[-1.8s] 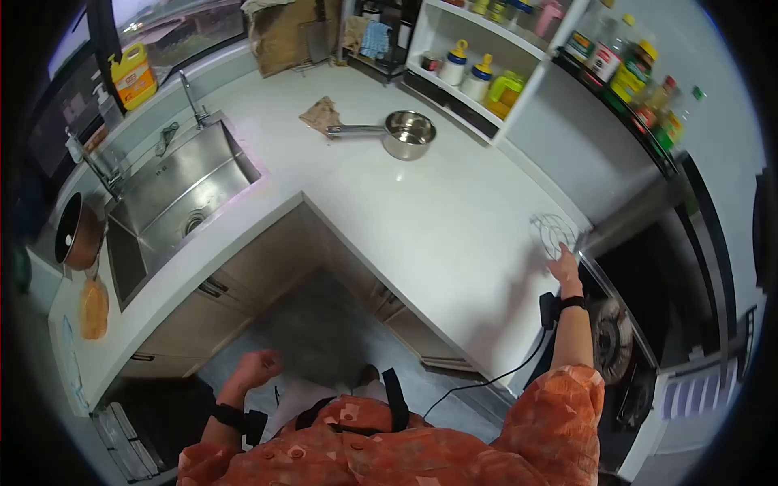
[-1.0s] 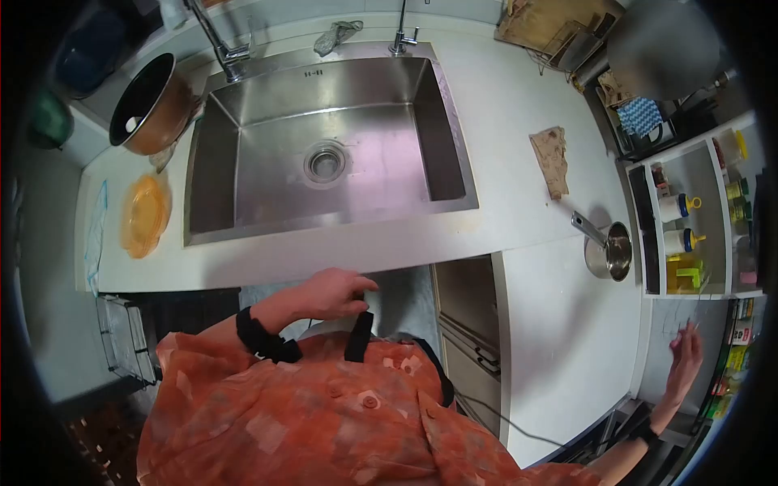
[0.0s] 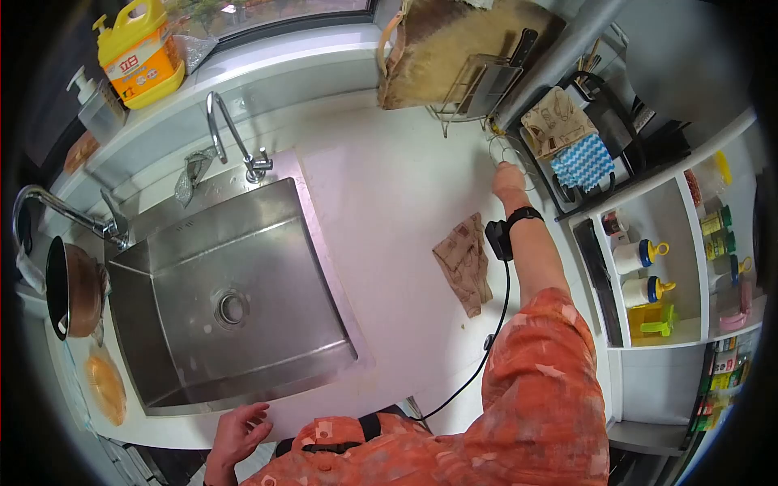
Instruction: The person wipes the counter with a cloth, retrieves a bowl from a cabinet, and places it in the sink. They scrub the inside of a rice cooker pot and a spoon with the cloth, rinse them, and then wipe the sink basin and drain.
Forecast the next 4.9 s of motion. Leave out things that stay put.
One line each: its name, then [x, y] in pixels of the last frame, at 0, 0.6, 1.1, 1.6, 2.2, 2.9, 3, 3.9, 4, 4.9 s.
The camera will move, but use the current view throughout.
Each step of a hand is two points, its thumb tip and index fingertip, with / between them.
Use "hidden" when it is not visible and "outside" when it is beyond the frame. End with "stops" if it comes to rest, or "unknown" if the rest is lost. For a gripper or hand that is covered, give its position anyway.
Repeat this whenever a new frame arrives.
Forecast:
brown patterned dishcloth: [464, 261] [464, 261] [464, 261] [464, 261] [464, 261] [464, 261] [464, 261] [439, 301] [477, 340] [428, 346]
left hand: [271, 427]/[265, 409] [271, 410]/[267, 393] [268, 403]/[265, 387] [263, 399]/[262, 383] [265, 394]/[261, 379] [259, 412]/[256, 395] [258, 418]/[255, 399] [250, 451]/[249, 434] [247, 452]/[246, 435] [163, 446]/[157, 433]
right hand: [497, 176]/[501, 170] [506, 168]/[507, 162] [497, 153]/[500, 150] [502, 146]/[506, 144] [503, 141]/[503, 149] [485, 156]/[487, 148] [479, 196]/[475, 185] [448, 315]/[452, 303] [483, 350]/[487, 340] [421, 373]/[424, 368]

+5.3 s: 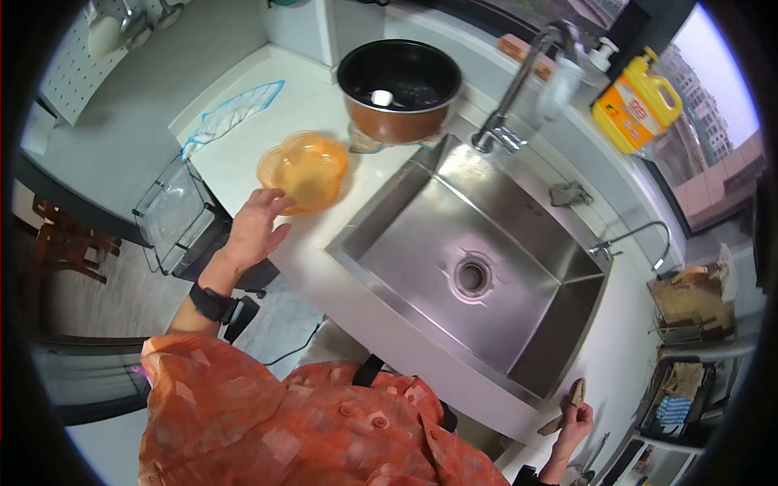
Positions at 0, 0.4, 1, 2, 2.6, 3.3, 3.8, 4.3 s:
brown patterned dishcloth: [571, 401] [504, 335] [394, 202] [354, 172] stops
orange flower-shaped plastic bowl: [303, 171] [306, 165] [282, 158] [281, 152] [251, 131] stops
beige cabinet door: [467, 445] [467, 445] [467, 445] [467, 445] [467, 445] [467, 445] [464, 444] [450, 440]
left hand: [284, 231]/[292, 205] [278, 205]/[284, 196] [248, 191]/[249, 185] [253, 191]/[255, 181] [259, 189]/[267, 170] [417, 476]/[432, 478] outside [391, 462]/[401, 453]
right hand: [572, 407]/[574, 407] [512, 337]/[515, 335] [392, 201]/[397, 195] [347, 218]/[348, 202] [401, 385]/[403, 377] [368, 483]/[369, 478] [344, 475]/[345, 471] [396, 456]/[396, 452]

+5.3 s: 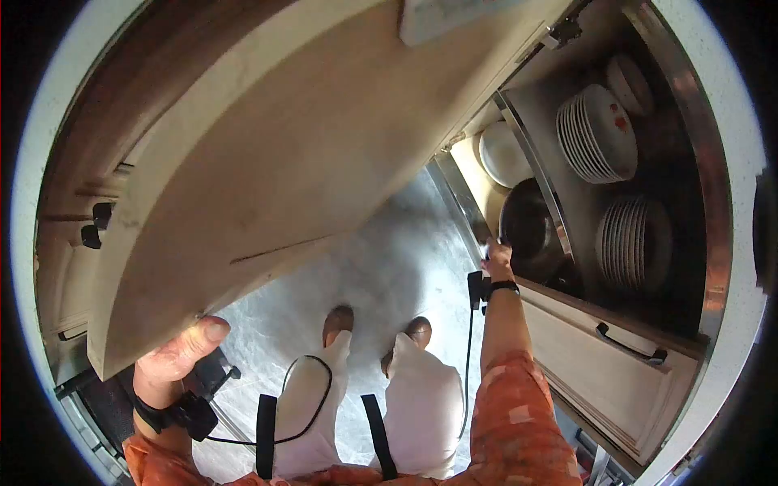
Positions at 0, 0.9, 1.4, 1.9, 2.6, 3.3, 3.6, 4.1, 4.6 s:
beige cabinet door: [310, 164] [378, 167] [610, 266] [690, 306] [690, 306] hidden hidden hidden hidden
large stainless steel bowl: [530, 226] [482, 314] [519, 473] outside hidden hidden [80, 79] stops
left hand: [216, 335]/[193, 291] [258, 367]/[253, 303] [526, 402]/[566, 349] [610, 412]/[639, 352] unknown
right hand: [479, 252]/[488, 240] [479, 408]/[495, 397] outside outside unknown

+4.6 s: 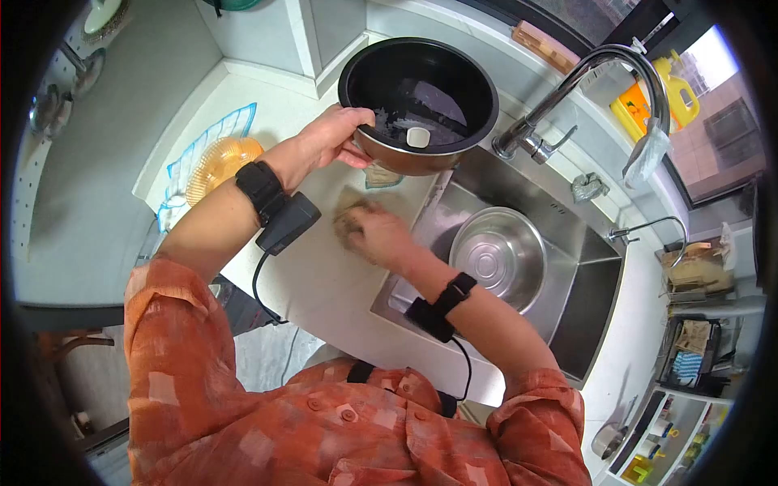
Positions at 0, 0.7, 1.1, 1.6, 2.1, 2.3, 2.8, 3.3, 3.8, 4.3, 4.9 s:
brown patterned dishcloth: [351, 215] [322, 251] [322, 251] [322, 251] [322, 251] [322, 251] [320, 255] [298, 213] [283, 228] [302, 231] [302, 231]
black and copper rice cooker pot: [418, 104] [418, 108] [401, 143] [395, 160] [397, 162] [394, 162] [393, 161] [393, 161] [393, 161] [394, 161] [409, 168]
white plastic rice paddle: [418, 135] [412, 138] [385, 180] [379, 186] [399, 166] [407, 159] [407, 161] [412, 174] [409, 187] [422, 192] [410, 215]
grey-brown rag with blue edging: [383, 176] [374, 176] [360, 222] [353, 251] stops
left hand: [373, 119]/[376, 128] [366, 124]/[372, 132] [338, 167]/[345, 164] [328, 182]/[319, 175] [338, 183]/[332, 170] [336, 177]/[333, 168] [324, 274]/[333, 255] [287, 199]/[287, 178] [282, 217]/[283, 203] [337, 133]/[336, 122] [336, 159]/[362, 117]
right hand: [354, 240]/[351, 211] [373, 191]/[373, 189] [354, 242]/[352, 239] [386, 271]/[380, 247] [365, 212]/[371, 211] [394, 220]/[402, 216] [443, 183]/[427, 163] [449, 193]/[441, 174] [438, 202]/[427, 181] [436, 252]/[449, 231] [412, 278]/[426, 245]

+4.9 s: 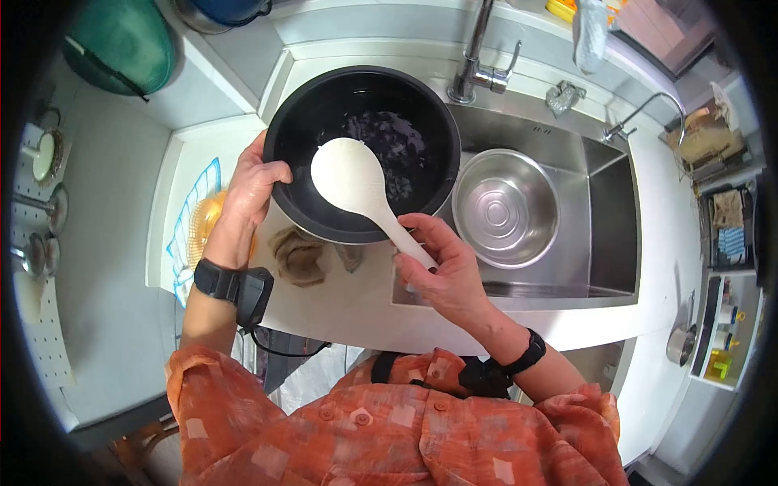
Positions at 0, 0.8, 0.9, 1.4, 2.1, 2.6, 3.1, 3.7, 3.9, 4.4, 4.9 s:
black and copper rice cooker pot: [362, 154] [386, 153] [385, 154] [381, 154] [399, 153] [418, 153] [423, 154] [430, 156] [432, 157] [437, 158] [446, 159]
white plastic rice paddle: [370, 200] [405, 206] [412, 190] [572, 189] [553, 209] [552, 210] [551, 209] [554, 206] stops
left hand: [288, 179]/[297, 129] [307, 167]/[318, 114] [304, 167]/[315, 116] [299, 167]/[312, 118] [323, 156]/[332, 110] [345, 144]/[352, 102] [353, 143]/[357, 101] [360, 145]/[365, 98] [362, 145]/[367, 97] [369, 143]/[373, 96] [379, 139]/[384, 95]
right hand: [399, 260]/[402, 222] [438, 252]/[431, 216] [457, 244]/[449, 204] [562, 214]/[560, 209] [546, 237]/[541, 227] [547, 239]/[540, 228] [546, 240]/[539, 227] [549, 240]/[541, 226] stops

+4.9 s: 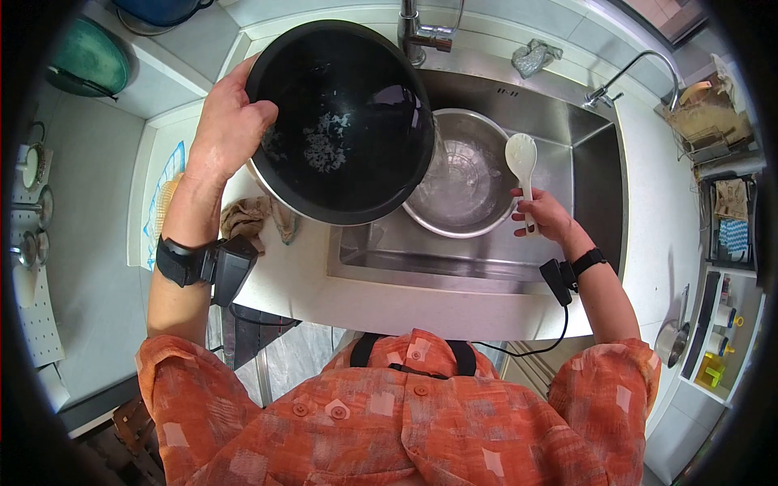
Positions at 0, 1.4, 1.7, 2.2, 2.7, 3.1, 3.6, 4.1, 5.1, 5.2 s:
brown patterned dishcloth: [246, 221] [246, 221] [246, 221] [246, 221] [246, 221] [240, 224] [171, 195] [278, 115] [255, 147] [263, 145]
black and copper rice cooker pot: [339, 123] [354, 123] [355, 123] [321, 121] [276, 125] stops
white plastic rice paddle: [524, 175] [528, 171] [528, 170] [521, 133] [296, 115] [287, 149] [264, 133] [282, 131] [253, 113] [261, 92]
left hand: [264, 112]/[280, 67] [293, 93]/[306, 50] [294, 92]/[306, 50] [245, 109]/[258, 74] [212, 143]/[220, 114] [229, 233]/[229, 209] [167, 208]/[162, 185] [255, 134]/[263, 111] [239, 153]/[252, 139] [246, 151]/[256, 137]
right hand: [518, 209]/[511, 195] [525, 205]/[516, 193] [526, 207]/[516, 193] [523, 182]/[506, 161] [340, 103]/[328, 97] [304, 125]/[306, 125] [292, 122]/[306, 120] [309, 142]/[326, 142] [327, 94]/[306, 93] [325, 80]/[308, 79]

